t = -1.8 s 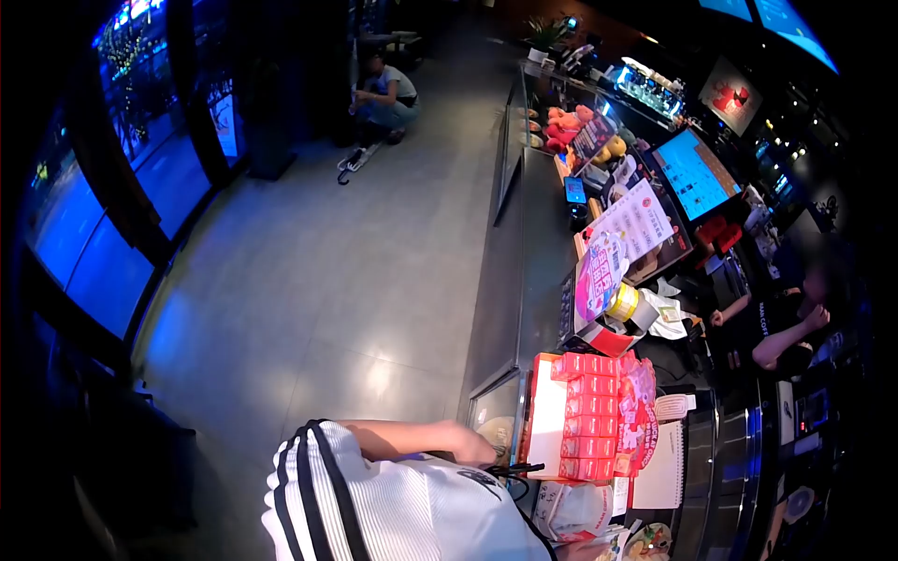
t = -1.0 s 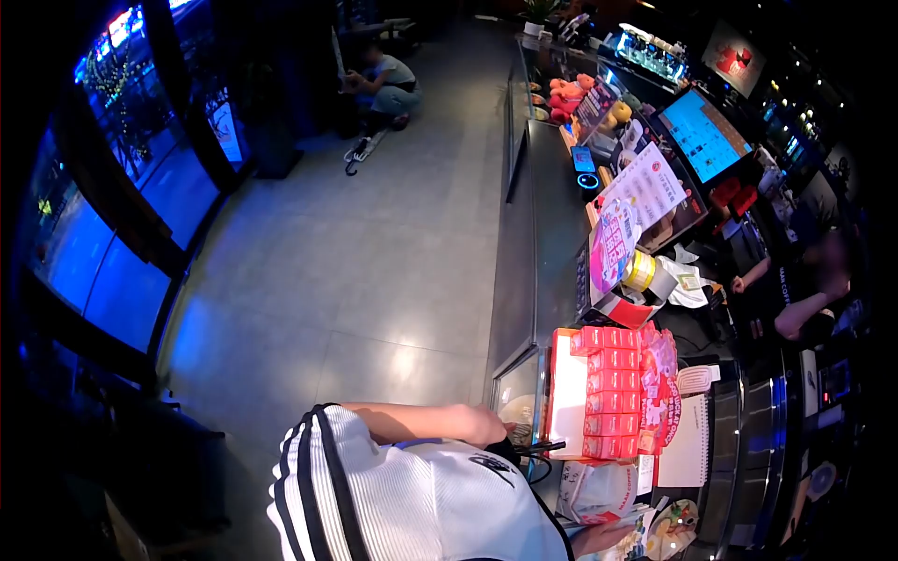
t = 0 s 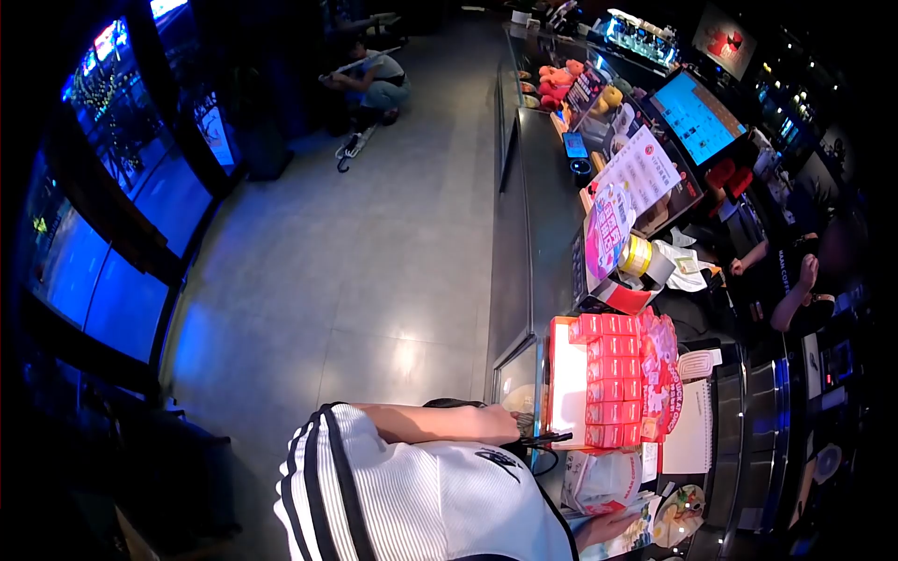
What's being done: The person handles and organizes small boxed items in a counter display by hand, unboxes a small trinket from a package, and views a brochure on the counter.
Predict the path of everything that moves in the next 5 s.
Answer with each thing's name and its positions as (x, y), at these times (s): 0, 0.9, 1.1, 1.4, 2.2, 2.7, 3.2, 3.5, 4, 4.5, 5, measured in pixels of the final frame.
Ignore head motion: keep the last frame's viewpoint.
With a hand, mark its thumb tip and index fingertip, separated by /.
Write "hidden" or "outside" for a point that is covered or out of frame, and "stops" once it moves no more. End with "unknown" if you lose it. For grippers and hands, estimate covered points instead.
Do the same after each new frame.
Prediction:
stack of illustrated brochures: (620, 529) (620, 529) (620, 529) (620, 529) (602, 537) (600, 534) (599, 535) (600, 535) (609, 546) (600, 533) (598, 530)
left hand: (495, 444)/(498, 438) (500, 446)/(498, 441) (516, 450)/(516, 446) (527, 461)/(529, 456) (568, 506)/(569, 501) (559, 520)/(560, 513) (562, 525)/(575, 510) (557, 524)/(573, 508) (586, 557)/(601, 542) (624, 529)/(621, 514) (622, 520)/(620, 503)
right hand: (626, 509)/(638, 514) (625, 510)/(640, 513) (620, 506)/(632, 507) outside outside outside (577, 557)/(591, 553) (576, 557)/(592, 556) outside (605, 550)/(616, 548) (606, 553)/(615, 550)

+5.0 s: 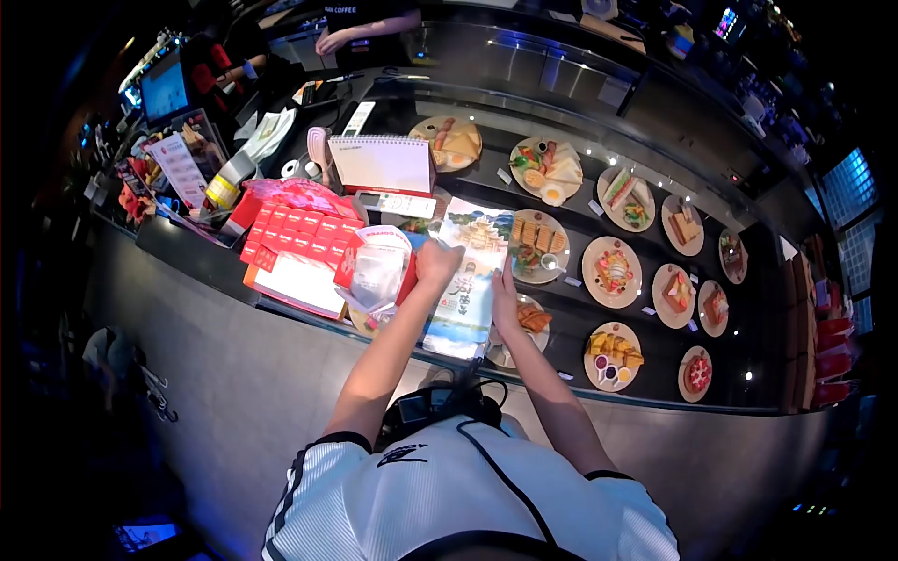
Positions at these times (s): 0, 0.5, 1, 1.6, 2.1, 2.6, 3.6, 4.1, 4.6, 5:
left hand: (460, 249)/(442, 247) (464, 253)/(444, 251) (455, 276)/(438, 263) (429, 322)/(422, 301) (430, 324)/(425, 301) (426, 325)/(418, 300) (431, 363)/(414, 316) stops
right hand: (496, 274)/(506, 259) (496, 271)/(506, 259) (498, 283)/(508, 267) (483, 323)/(489, 300) (472, 329)/(493, 304) (472, 328)/(493, 298) (516, 269)/(524, 255) (464, 202)/(474, 212) stops

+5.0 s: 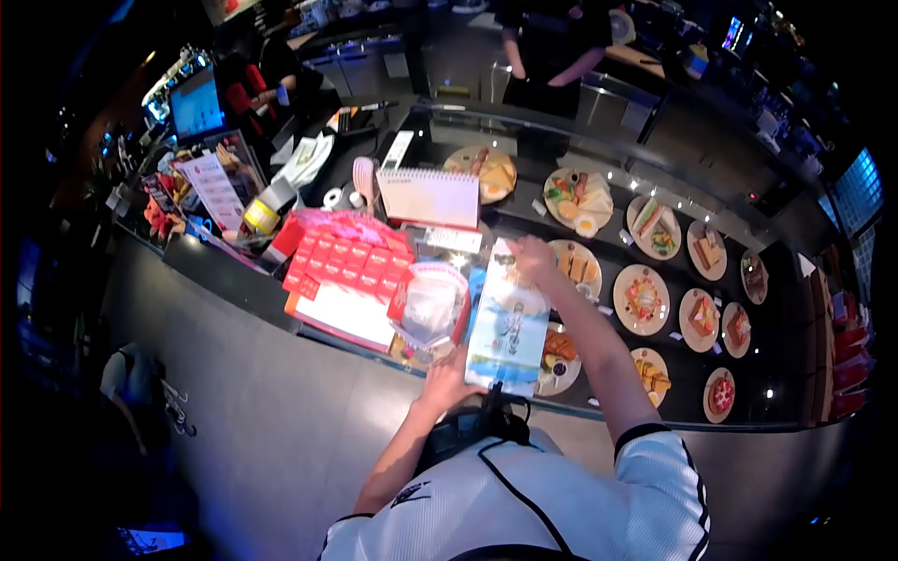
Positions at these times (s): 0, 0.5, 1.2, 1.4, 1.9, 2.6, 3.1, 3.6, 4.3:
left hand: (485, 389)/(468, 349) (480, 387)/(462, 347) (466, 348)/(470, 336) (467, 349)/(468, 338) (463, 347)/(473, 337) (466, 347)/(475, 338) (521, 291)/(506, 270) (506, 271)/(489, 272) (492, 262)/(489, 273)
right hand: (507, 243)/(520, 252) (510, 250)/(518, 254) (540, 338)/(550, 322) (533, 342)/(546, 324) (534, 345)/(545, 327) (533, 343)/(541, 328) (564, 313)/(566, 302) (542, 291)/(552, 279) (545, 283)/(550, 269)

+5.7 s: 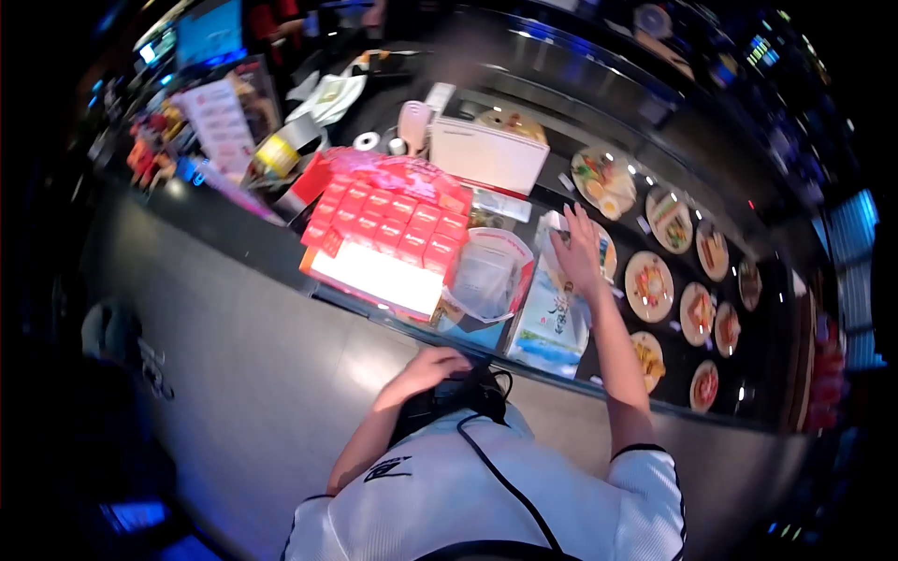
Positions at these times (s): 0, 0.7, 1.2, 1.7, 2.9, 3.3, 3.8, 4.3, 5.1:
left hand: (461, 362)/(467, 366) (406, 329)/(407, 343) (384, 328)/(387, 340) (361, 331)/(367, 342) (387, 321)/(389, 336) (408, 315)/(405, 330) (372, 341)/(371, 347) (292, 353)/(292, 358) (195, 408)/(193, 407)
right hand: (556, 233)/(569, 209) (530, 367)/(545, 326) (516, 213)/(519, 201) (505, 221)/(508, 206) (586, 292)/(605, 275) (569, 325)/(594, 313) (680, 319)/(673, 308) (374, 282)/(371, 307) (152, 266)/(159, 277)

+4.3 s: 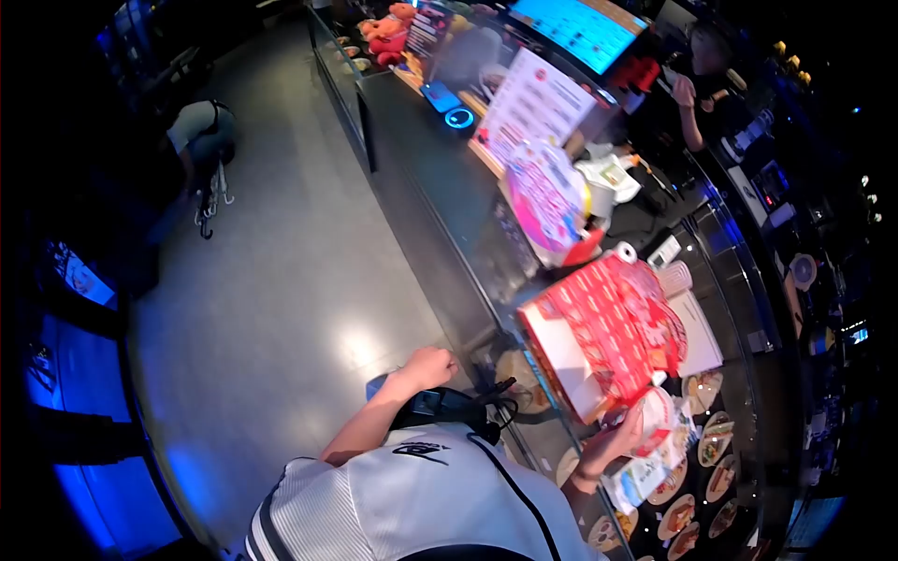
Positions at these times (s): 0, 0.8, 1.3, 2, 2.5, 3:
left hand: (458, 368)/(449, 369) (267, 305)/(265, 302) (283, 146)/(284, 146) (392, 36)/(403, 20) (402, 40)/(416, 27) (360, 47)/(367, 41)
right hand: (643, 405)/(623, 416) (370, 154)/(370, 172) (407, 81)/(400, 90) (442, 53)/(438, 58) (442, 52)/(435, 60) (403, 64)/(414, 66)

